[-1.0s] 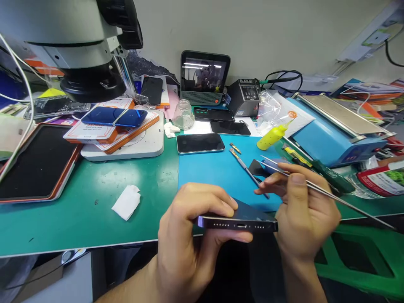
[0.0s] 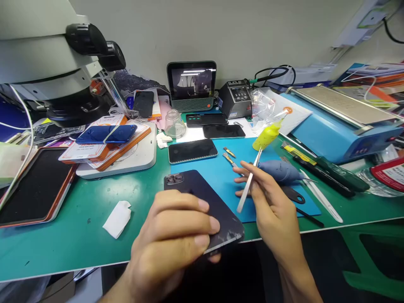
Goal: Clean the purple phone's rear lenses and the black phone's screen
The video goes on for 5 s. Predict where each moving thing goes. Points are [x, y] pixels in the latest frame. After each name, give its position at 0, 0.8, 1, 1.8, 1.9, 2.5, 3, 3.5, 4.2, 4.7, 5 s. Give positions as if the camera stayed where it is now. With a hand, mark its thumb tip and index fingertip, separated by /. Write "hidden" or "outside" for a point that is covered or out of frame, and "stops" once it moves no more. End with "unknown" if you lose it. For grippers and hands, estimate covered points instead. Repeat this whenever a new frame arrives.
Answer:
purple phone: [205, 206] [183, 190] [163, 176] [188, 189] [189, 191] [191, 190] stops
metal tweezers: [249, 180] [240, 174] [239, 174] [243, 173] [242, 171] [239, 170] stops
left hand: [213, 239]/[200, 243] [150, 218]/[178, 206] [136, 194]/[132, 170] [169, 189]/[158, 163] [168, 189]/[160, 165] [173, 206]/[167, 174] [171, 212]/[170, 179] [176, 212]/[189, 200] [175, 214]/[168, 173] [163, 228]/[170, 199] [170, 217]/[163, 175]
right hand: [249, 179]/[242, 162] [236, 188]/[231, 174] [234, 188]/[231, 175] [248, 191]/[234, 173] [248, 190]/[233, 172] [245, 185]/[232, 172] stops

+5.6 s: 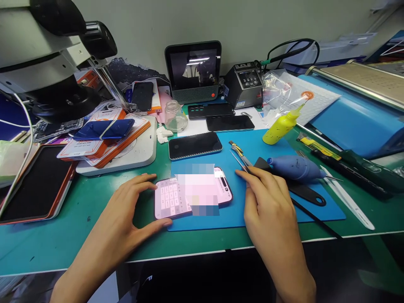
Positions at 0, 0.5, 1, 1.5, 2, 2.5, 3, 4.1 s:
purple phone: [193, 193] [196, 193] [196, 192] [198, 194] [198, 193] [199, 193] [202, 200] [210, 208]
left hand: [167, 217]/[156, 187] [192, 210]/[183, 167] [201, 203]/[197, 170] [197, 209]/[187, 170] [195, 208]/[184, 175] [203, 211]/[186, 177] [197, 222]/[178, 168] [244, 265]/[187, 159]
right hand: [249, 184]/[237, 171] [250, 184]/[237, 171] [252, 185]/[237, 171] [251, 185]/[236, 171] [251, 186]/[238, 171] [250, 185]/[238, 171] [251, 185]/[237, 170] [252, 181]/[245, 173]

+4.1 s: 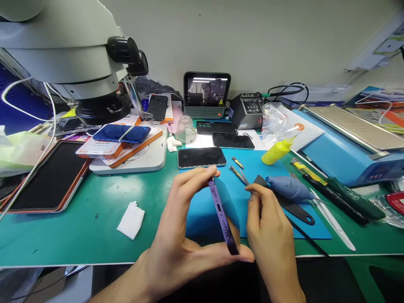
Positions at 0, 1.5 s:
purple phone: [223, 212] [172, 199]
left hand: [249, 262]/[210, 170] [192, 229]/[151, 163]
right hand: [252, 195]/[246, 188] [246, 197]/[237, 192]

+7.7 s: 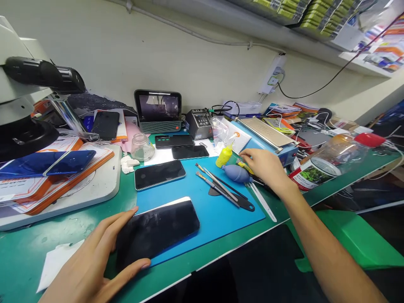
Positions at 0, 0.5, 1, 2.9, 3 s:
purple phone: [158, 231] [165, 225] [172, 221] [131, 274] [131, 274]

